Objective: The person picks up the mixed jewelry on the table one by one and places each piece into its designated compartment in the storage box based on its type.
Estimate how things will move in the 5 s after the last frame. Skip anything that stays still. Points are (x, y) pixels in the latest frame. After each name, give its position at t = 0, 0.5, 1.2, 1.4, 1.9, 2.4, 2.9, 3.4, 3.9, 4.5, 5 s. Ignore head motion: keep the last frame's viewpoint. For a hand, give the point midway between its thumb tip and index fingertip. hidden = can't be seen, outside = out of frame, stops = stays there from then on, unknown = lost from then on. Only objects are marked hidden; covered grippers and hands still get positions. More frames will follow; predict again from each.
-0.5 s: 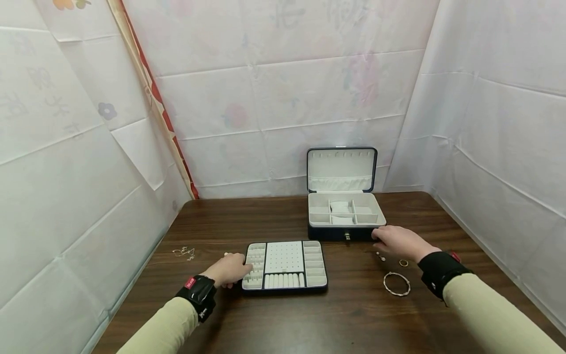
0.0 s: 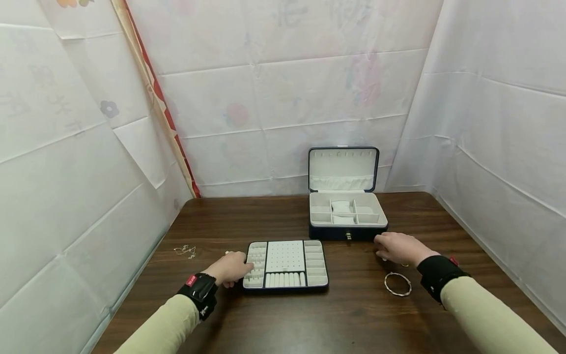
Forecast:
right hand: (370, 252) (370, 256) (372, 257) (372, 256) (373, 256) (371, 258) (371, 259) (371, 258) (365, 255) (355, 250) (349, 246)

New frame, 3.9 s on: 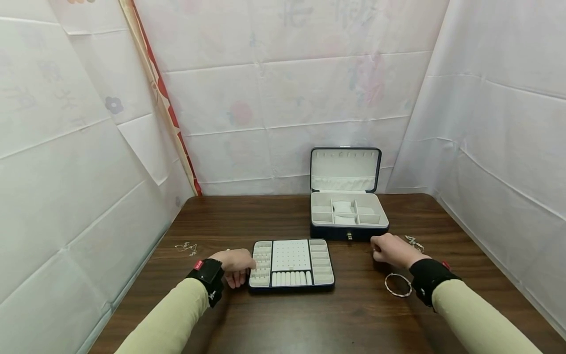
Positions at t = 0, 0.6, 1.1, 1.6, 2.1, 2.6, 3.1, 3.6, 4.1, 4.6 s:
pearl drop earring: hidden hidden hidden (358, 244) (356, 240) (357, 242) (356, 242) (355, 241) (352, 240) (344, 242)
right hand: (370, 254) (360, 249) (355, 245) (350, 243) (349, 239) (347, 238) (346, 237) (347, 234) (343, 236) (335, 239)

